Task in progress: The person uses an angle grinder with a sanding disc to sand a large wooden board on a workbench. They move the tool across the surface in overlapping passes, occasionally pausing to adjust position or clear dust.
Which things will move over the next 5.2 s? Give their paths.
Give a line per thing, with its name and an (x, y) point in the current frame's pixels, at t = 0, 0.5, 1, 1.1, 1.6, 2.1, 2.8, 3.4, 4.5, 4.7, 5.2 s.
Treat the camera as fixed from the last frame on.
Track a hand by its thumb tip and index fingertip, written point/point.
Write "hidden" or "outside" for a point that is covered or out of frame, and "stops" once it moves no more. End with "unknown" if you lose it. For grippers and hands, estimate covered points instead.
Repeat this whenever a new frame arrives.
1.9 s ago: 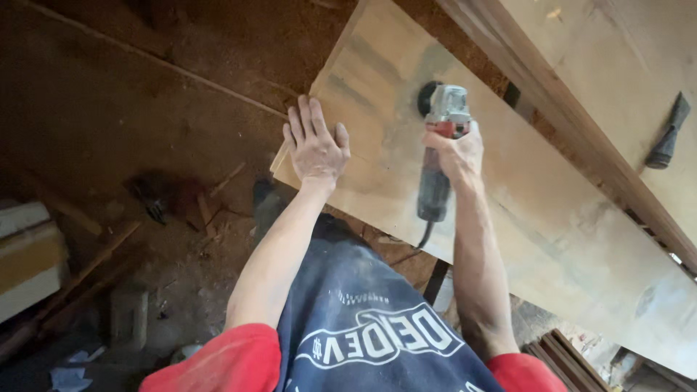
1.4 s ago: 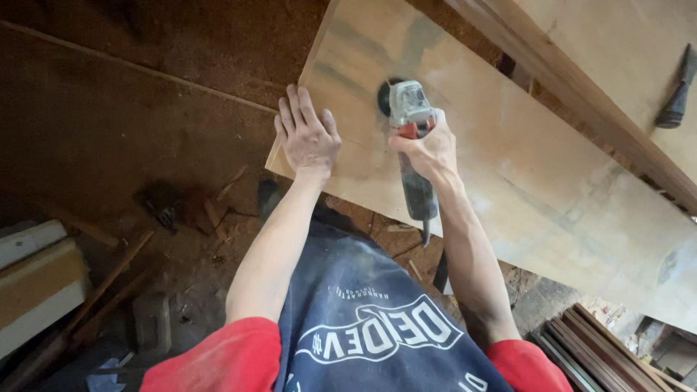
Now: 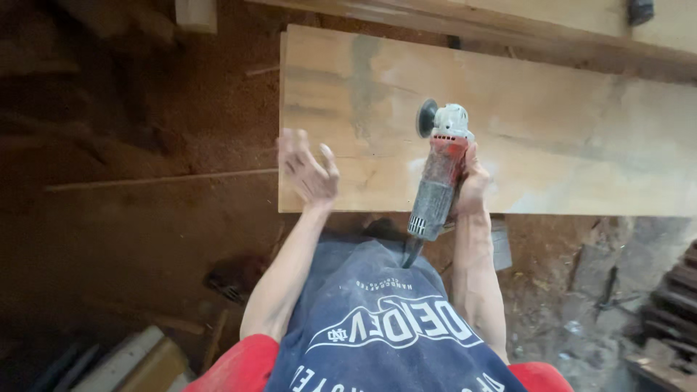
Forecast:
red and grey angle grinder: (442, 166) (417, 167) (417, 187) (416, 182) (399, 189) (385, 187) (398, 181) (409, 178) (389, 189) (390, 188) (397, 194)
left hand: (324, 145)/(299, 129) (430, 202)/(401, 169) (420, 219)/(415, 194) (412, 221)/(410, 208) (409, 178)/(393, 162) (385, 193)/(381, 164) (396, 184)/(400, 157) (407, 186)/(413, 162) (386, 192)/(390, 163) (387, 192)/(392, 163) (394, 192)/(398, 170)
right hand: (479, 145)/(445, 141) (437, 159)/(414, 155) (421, 194)/(396, 186) (415, 195)/(398, 183) (396, 214)/(407, 177) (401, 215)/(402, 181) (401, 219)/(411, 172) (405, 217)/(413, 176) (389, 222)/(399, 179) (389, 221)/(398, 178) (419, 168)/(435, 134)

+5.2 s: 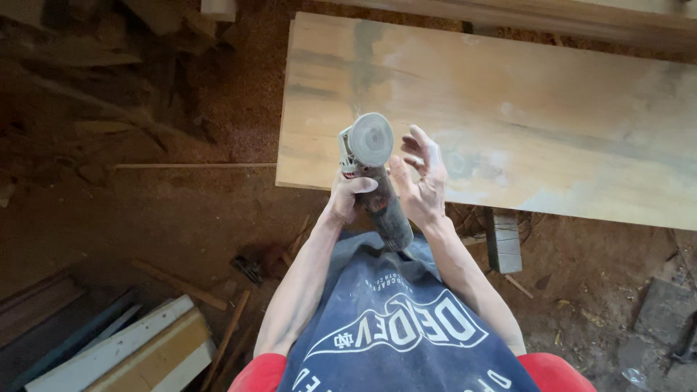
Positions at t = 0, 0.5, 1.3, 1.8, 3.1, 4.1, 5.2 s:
red and grey angle grinder: (376, 187) (375, 189) (426, 174) (424, 169) (388, 150) (394, 171) (392, 165)
left hand: (372, 185)/(380, 164) (372, 182)/(379, 165) (421, 192)/(387, 148) (439, 242)/(410, 213) (325, 159)/(302, 135) stops
right hand: (393, 161)/(415, 128) (376, 172)/(392, 141) (418, 184)/(420, 162) (446, 157)/(420, 155) (366, 151)/(374, 135) (372, 174)/(382, 153) (374, 161)/(388, 144)

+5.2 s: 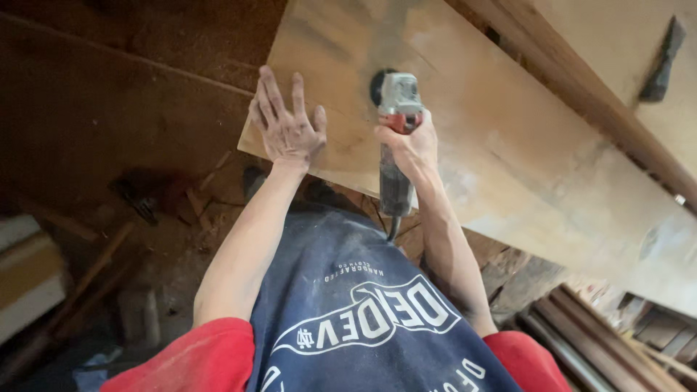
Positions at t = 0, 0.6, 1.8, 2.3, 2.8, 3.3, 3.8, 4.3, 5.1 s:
red and grey angle grinder: (399, 139) (395, 132) (430, 56) (421, 84) (384, 112) (436, 150) (412, 130) (395, 140) (441, 137)
long wooden board with grey patches: (495, 152) (495, 152) (495, 152) (495, 152) (506, 148) (533, 179) (507, 174) (511, 182) (511, 182)
left hand: (320, 109)/(295, 71) (319, 108)/(295, 74) (324, 106)/(298, 70) (322, 106)/(296, 71) (323, 109)/(292, 70) (325, 133)/(298, 103) (314, 110)/(289, 82) (316, 109)/(292, 78) (316, 114)/(294, 84)
right hand: (381, 131)/(399, 115) (381, 123)/(400, 108) (411, 46)/(417, 40) (396, 71)/(415, 55) (366, 104)/(390, 82) (419, 135)/(428, 125) (398, 115)/(414, 104) (377, 126)/(391, 111) (426, 128)/(435, 109)

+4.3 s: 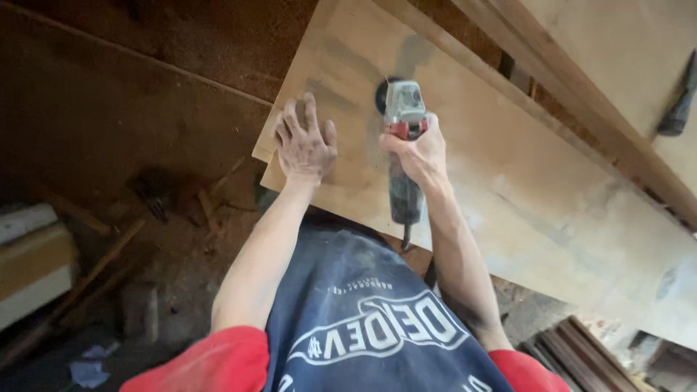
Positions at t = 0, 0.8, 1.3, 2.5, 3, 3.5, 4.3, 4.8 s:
red and grey angle grinder: (404, 147) (448, 146) (418, 142) (443, 76) (433, 75) (437, 93) (428, 64) (545, 121)
right hand: (388, 133)/(401, 120) (434, 137)/(443, 120) (396, 134)/(409, 114) (423, 52)/(430, 47) (415, 57)/(441, 43) (421, 72)/(438, 57) (412, 43)/(428, 31) (541, 98)/(548, 93)

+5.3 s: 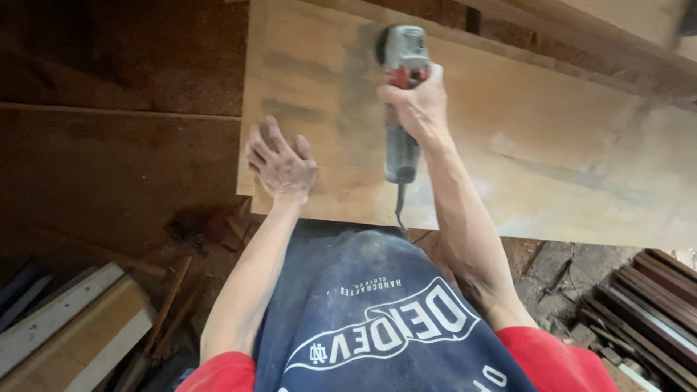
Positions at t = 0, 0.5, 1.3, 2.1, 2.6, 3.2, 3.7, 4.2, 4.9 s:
red and grey angle grinder: (404, 100) (382, 133) (381, 125) (323, 101) (376, 152) (425, 178) (446, 173) (404, 142) (413, 119)
left hand: (297, 138)/(267, 118) (302, 141)/(271, 120) (302, 143)/(273, 122) (300, 145)/(260, 124) (296, 149)/(259, 131) (298, 154)/(262, 133) (306, 149)/(272, 128) (326, 149)/(296, 108) (330, 148)/(302, 103)
right hand: (384, 90)/(411, 69) (359, 122)/(386, 99) (364, 119)/(373, 99) (295, 91)/(311, 68) (357, 139)/(368, 128) (413, 162)/(441, 155) (436, 156)/(460, 148) (390, 123)/(415, 114) (402, 102)/(430, 94)

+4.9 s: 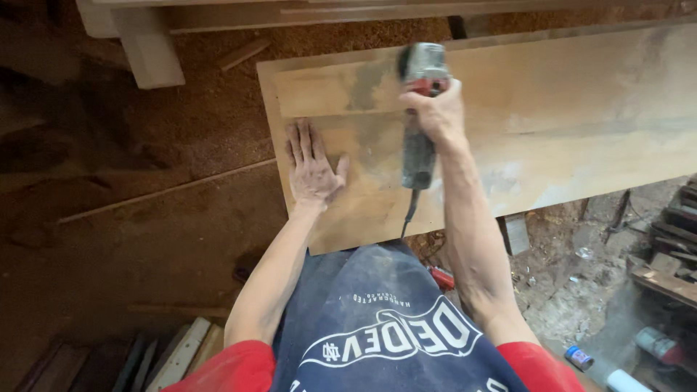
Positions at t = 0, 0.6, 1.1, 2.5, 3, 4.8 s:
red and grey angle grinder: (421, 111) (349, 109) (328, 119) (406, 115) (416, 106) (457, 190)
left hand: (346, 159)/(309, 124) (331, 152)/(313, 134) (326, 150)/(313, 143) (339, 145)/(323, 129) (338, 145)/(324, 130) (370, 133)/(365, 120)
right hand: (406, 98)/(433, 81) (323, 105)/(350, 80) (306, 117)/(330, 88) (388, 105)/(410, 86) (393, 95)/(418, 76) (442, 187)/(470, 169)

